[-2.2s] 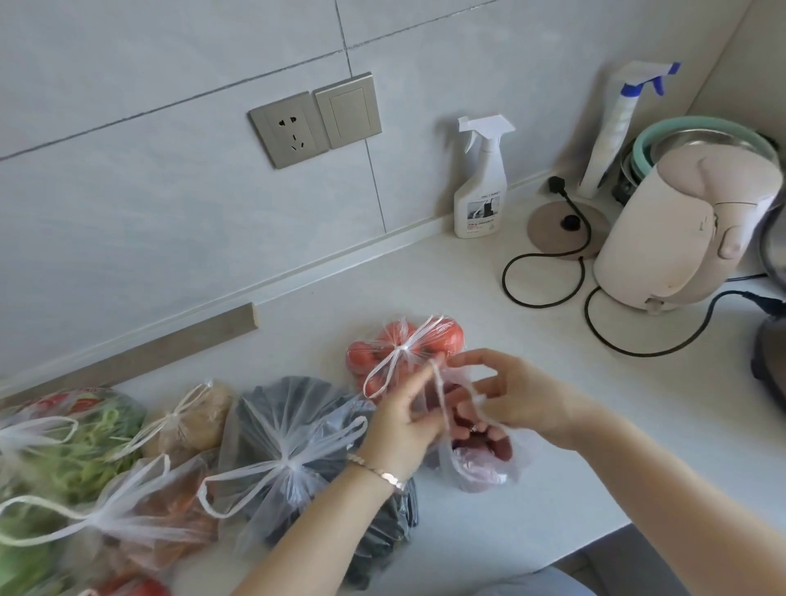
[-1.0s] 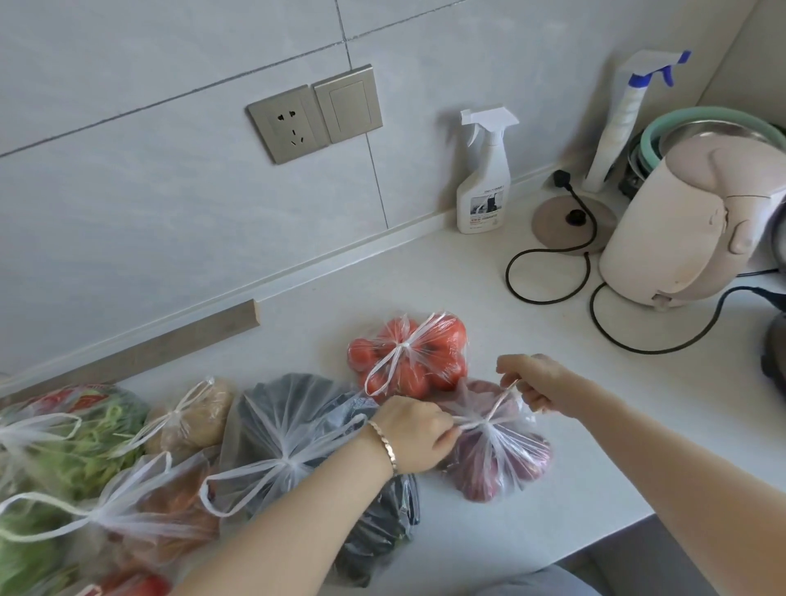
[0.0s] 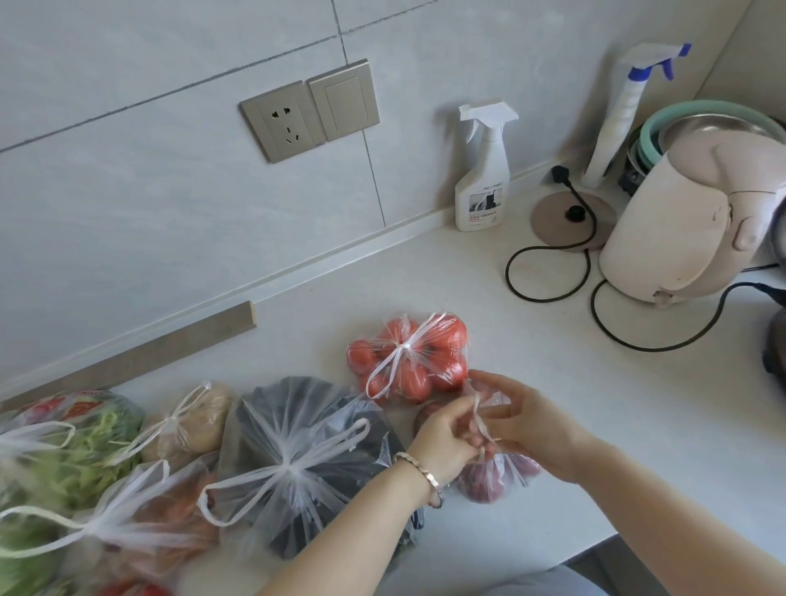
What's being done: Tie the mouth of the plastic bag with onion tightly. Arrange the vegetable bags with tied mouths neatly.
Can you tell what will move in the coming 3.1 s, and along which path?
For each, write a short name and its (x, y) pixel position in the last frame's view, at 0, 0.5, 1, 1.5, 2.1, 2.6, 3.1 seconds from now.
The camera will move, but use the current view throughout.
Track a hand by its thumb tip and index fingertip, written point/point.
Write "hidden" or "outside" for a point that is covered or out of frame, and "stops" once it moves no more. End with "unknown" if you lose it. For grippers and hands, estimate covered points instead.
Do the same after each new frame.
bag of red onions: (489, 461) (483, 448) (479, 444) (484, 457) (484, 457) hidden hidden
bag of carrots: (150, 526) (150, 526) (150, 526) (150, 526) (150, 526) (111, 550) (100, 542)
bag of green and red peppers: (71, 445) (71, 445) (71, 445) (71, 445) (71, 445) (56, 461) (14, 466)
left hand: (480, 443)/(491, 393) (455, 440)/(447, 449) (423, 451)/(418, 473) (338, 365)/(349, 381) outside outside outside
right hand: (481, 432)/(461, 380) (496, 425)/(539, 445) (503, 414)/(529, 424) (386, 363)/(389, 361) (41, 491)/(64, 479) (108, 526)/(115, 493) (113, 492)/(124, 471)

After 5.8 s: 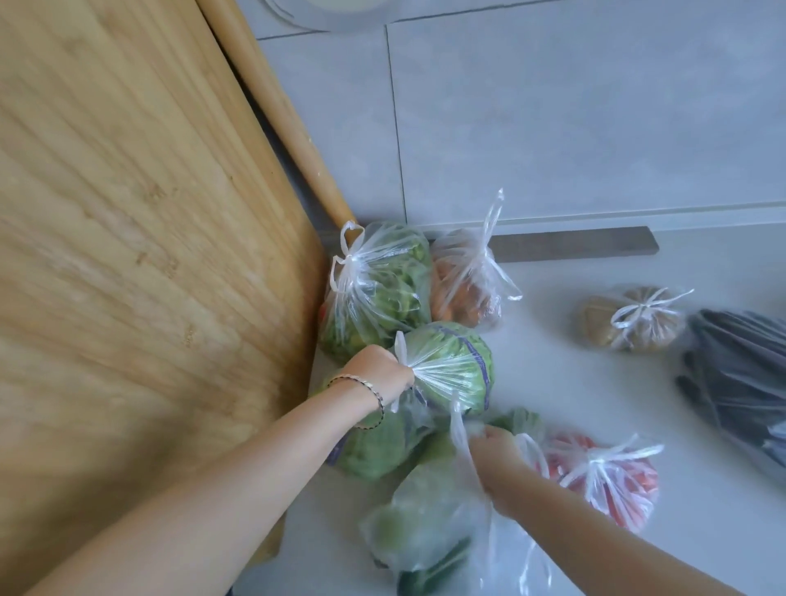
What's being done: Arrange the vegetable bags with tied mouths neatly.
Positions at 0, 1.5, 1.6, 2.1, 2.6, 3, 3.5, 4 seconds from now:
smaller bag of tomatoes: (602, 479) (602, 479) (602, 479) (602, 479) (602, 479) (579, 490) (584, 327) (510, 258)
bag of cabbages: (411, 399) (339, 445) (336, 447) (328, 446) (295, 420) stops
bag of pale green vegetables: (427, 510) (419, 450) (415, 446) (425, 419) stops
bag of green cucumbers: (491, 541) (491, 541) (491, 541) (491, 541) (483, 548) (457, 449) (450, 438) (450, 438)
left hand: (403, 382)/(389, 383) (390, 461)/(363, 409) (377, 460)/(356, 405) (380, 458)/(357, 408) (483, 459)/(474, 453) (434, 406)/(433, 346) (500, 286)/(460, 257) (448, 258)/(444, 240)
right hand: (466, 444)/(469, 445) (412, 421)/(434, 411) (411, 420)/(429, 408) (545, 406)/(549, 382) (588, 497)/(584, 437) (600, 435)/(621, 467) (624, 291)/(629, 324) (539, 241)/(533, 252)

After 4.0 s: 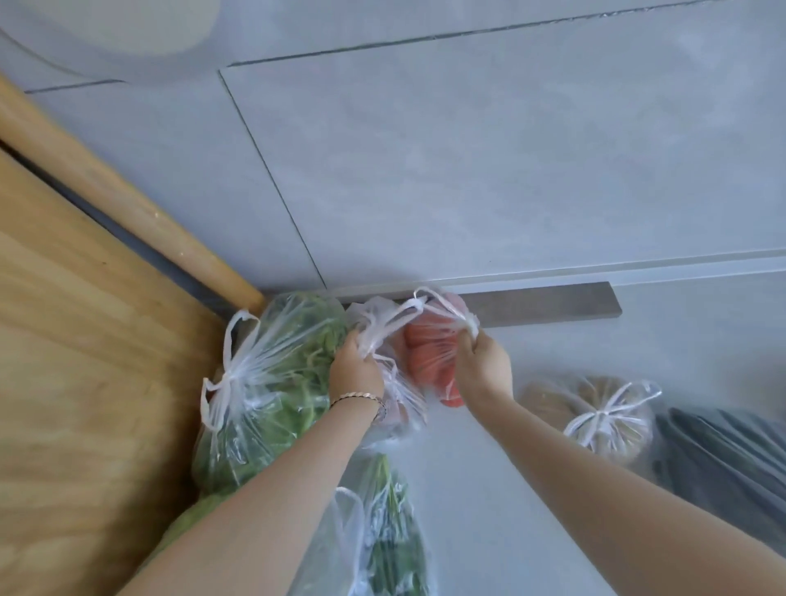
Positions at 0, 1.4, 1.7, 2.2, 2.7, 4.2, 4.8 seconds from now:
large bag of dark long vegetables: (727, 467) (727, 467) (727, 467) (727, 467) (776, 567) (471, 566) (418, 466)
small bag of potatoes: (592, 418) (520, 343) (513, 343) (519, 353) stops
bag of green cucumbers: (387, 528) (387, 528) (387, 528) (387, 528) (369, 595) outside outside
left hand: (359, 352)/(358, 323) (457, 390)/(475, 360) (437, 408)/(462, 369) (498, 542)/(491, 499) outside/(398, 528) (514, 585)/(487, 512) outside
right hand: (470, 329)/(464, 342) (551, 318)/(548, 333) (540, 328)/(526, 343) outside outside (559, 567)/(558, 518) outside

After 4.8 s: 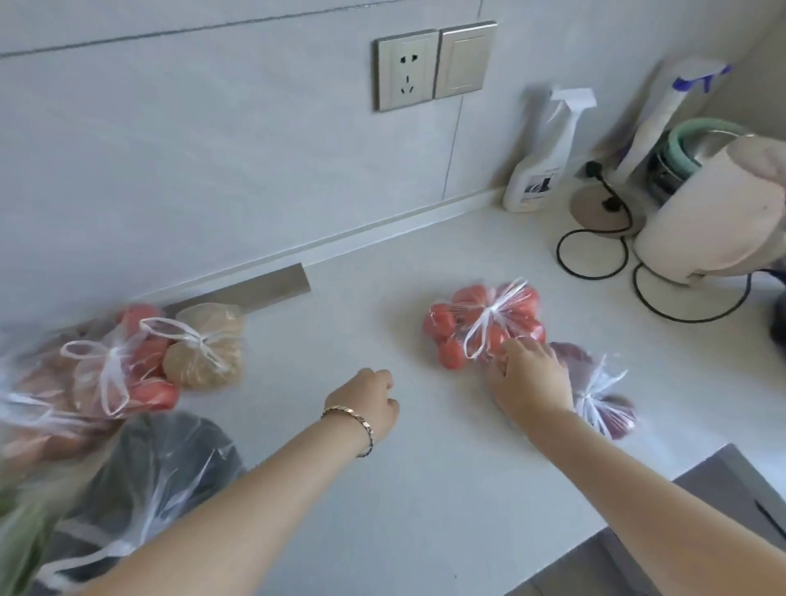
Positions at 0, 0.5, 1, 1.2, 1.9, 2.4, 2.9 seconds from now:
bag of red onions: (587, 396) (555, 403) (534, 431) (486, 422) (302, 324) (287, 328) (295, 328)
larger bag of tomatoes: (484, 323) (484, 327) (471, 338) (393, 342) (308, 441) (316, 459) (314, 463)
left hand: (384, 396)/(387, 383) (500, 319)/(495, 285) (470, 305)/(457, 312) (393, 311)/(388, 323) (279, 415)/(267, 445) (284, 437)/(260, 456) (282, 471)/(291, 427)
right hand: (493, 356)/(501, 346) (577, 384)/(562, 370) (539, 376)/(530, 385) (491, 364)/(486, 373) (311, 282)/(307, 287) (304, 308)/(306, 307) (325, 429)/(328, 425)

